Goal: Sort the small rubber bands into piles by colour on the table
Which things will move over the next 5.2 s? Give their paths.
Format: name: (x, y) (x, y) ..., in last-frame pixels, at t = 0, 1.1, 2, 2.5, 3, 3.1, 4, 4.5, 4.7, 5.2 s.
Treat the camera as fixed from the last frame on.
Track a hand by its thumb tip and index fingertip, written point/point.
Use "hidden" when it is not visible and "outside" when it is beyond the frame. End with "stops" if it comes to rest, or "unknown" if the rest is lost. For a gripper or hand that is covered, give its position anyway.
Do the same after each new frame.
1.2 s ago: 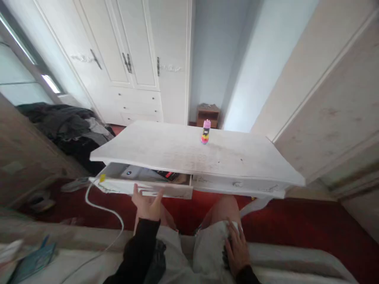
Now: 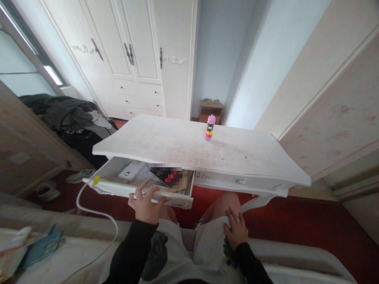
white wooden drawer: (142, 188) (150, 171) (148, 162) hidden hidden hidden hidden hidden hidden hidden
clear plastic bottle of rubber bands: (210, 130) (210, 130) (205, 128) stops
left hand: (163, 194)/(159, 191) (173, 171)/(164, 159) unknown
right hand: (227, 223)/(226, 211) (227, 224)/(226, 212) (222, 124)/(221, 122) (209, 123)/(210, 128) (207, 125)/(210, 127) (207, 124)/(209, 129) (209, 127)/(208, 123) (212, 127)/(211, 124) (211, 124)/(211, 123) (210, 122)/(211, 119)

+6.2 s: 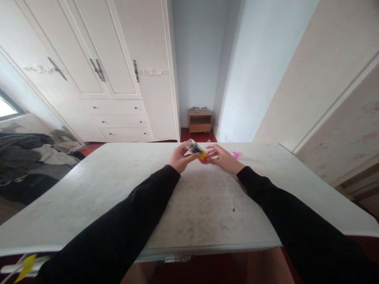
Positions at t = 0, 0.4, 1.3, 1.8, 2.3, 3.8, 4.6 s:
clear plastic bottle of rubber bands: (198, 151) (203, 151) (209, 149) (208, 152) (208, 153) (214, 147) (213, 149)
left hand: (201, 155)/(196, 150) (202, 161)/(196, 152) (202, 160)/(201, 149) (195, 155)/(196, 152) (193, 154)/(191, 153) (201, 158)/(200, 157) (201, 158)/(199, 154)
right hand: (206, 159)/(206, 150) (204, 157)/(210, 146) (204, 157)/(208, 146) (204, 155)/(209, 148) (205, 154)/(210, 147) (214, 144)/(215, 145) (212, 145)/(214, 146)

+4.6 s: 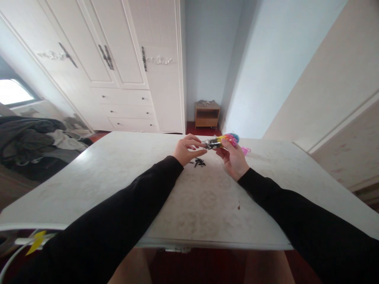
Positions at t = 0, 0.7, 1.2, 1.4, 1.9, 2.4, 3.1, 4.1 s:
clear plastic bottle of rubber bands: (221, 142) (220, 142) (220, 145) (219, 145) (207, 141) (206, 140) (206, 141) (212, 141)
left hand: (207, 151)/(205, 147) (208, 152)/(206, 148) (206, 152)/(200, 147) (209, 158)/(209, 149) (210, 154)/(207, 144) (210, 152)/(208, 143) (211, 155)/(209, 144) (211, 154)/(213, 144)
right hand: (221, 137)/(222, 139) (221, 137)/(221, 140) (214, 144)/(220, 141) (209, 149)/(215, 143) (207, 152)/(209, 142) (207, 151)/(209, 140) (213, 154)/(220, 121) (217, 157)/(229, 120)

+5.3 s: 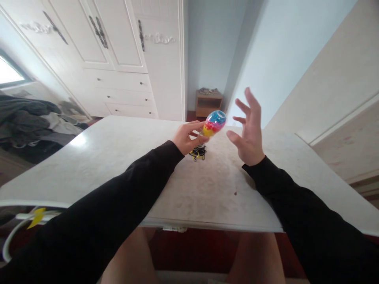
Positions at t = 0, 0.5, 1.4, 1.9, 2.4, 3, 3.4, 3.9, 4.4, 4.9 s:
clear plastic bottle of rubber bands: (211, 127) (215, 131) (218, 131) (217, 133) (214, 134) (216, 132) (215, 131) (217, 130) (216, 130) (214, 127)
left hand: (210, 139)/(213, 132) (212, 143)/(213, 131) (211, 149)/(211, 135) (212, 154)/(211, 134) (214, 149)/(213, 136) (214, 146)/(213, 139) (214, 147)/(212, 139) (212, 146)/(208, 136) (214, 145)/(211, 135) (212, 143)/(213, 134)
right hand: (217, 139)/(226, 101) (213, 136)/(215, 121) (220, 131)/(226, 121) (219, 134)/(223, 122) (212, 138)/(219, 125) (212, 135)/(217, 127) (211, 134)/(215, 126) (210, 135)/(218, 121) (209, 137)/(218, 122) (224, 135)/(228, 103)

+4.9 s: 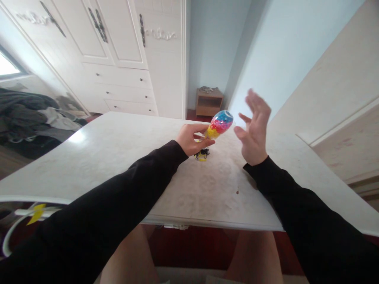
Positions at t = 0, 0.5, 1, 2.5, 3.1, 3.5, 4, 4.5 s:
clear plastic bottle of rubber bands: (217, 126) (211, 121) (214, 125) (217, 124) (208, 119) (220, 131) (217, 132) (211, 136)
left hand: (215, 142)/(216, 133) (212, 140)/(212, 133) (214, 142)/(214, 134) (214, 142)/(213, 136) (212, 136)/(208, 125) (215, 146)/(213, 134) (208, 134)/(206, 144) (207, 132)/(205, 145)
right hand: (229, 134)/(234, 102) (225, 140)/(239, 100) (223, 142)/(237, 103) (226, 143)/(237, 102) (223, 141)/(235, 102) (217, 138)/(223, 114) (210, 140)/(213, 126) (208, 140)/(211, 129)

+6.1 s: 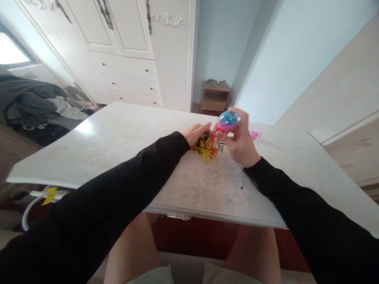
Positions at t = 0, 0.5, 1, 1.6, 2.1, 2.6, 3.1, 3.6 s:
clear plastic bottle of rubber bands: (224, 126) (235, 121) (238, 121) (233, 121) (232, 122) (235, 121) (236, 121) (233, 119)
right hand: (217, 135)/(229, 109) (229, 125)/(245, 106) (240, 116)/(251, 113) (239, 116)/(245, 118) (237, 117)/(245, 118) (229, 124)/(246, 103) (226, 129)/(245, 104) (220, 130)/(240, 103)

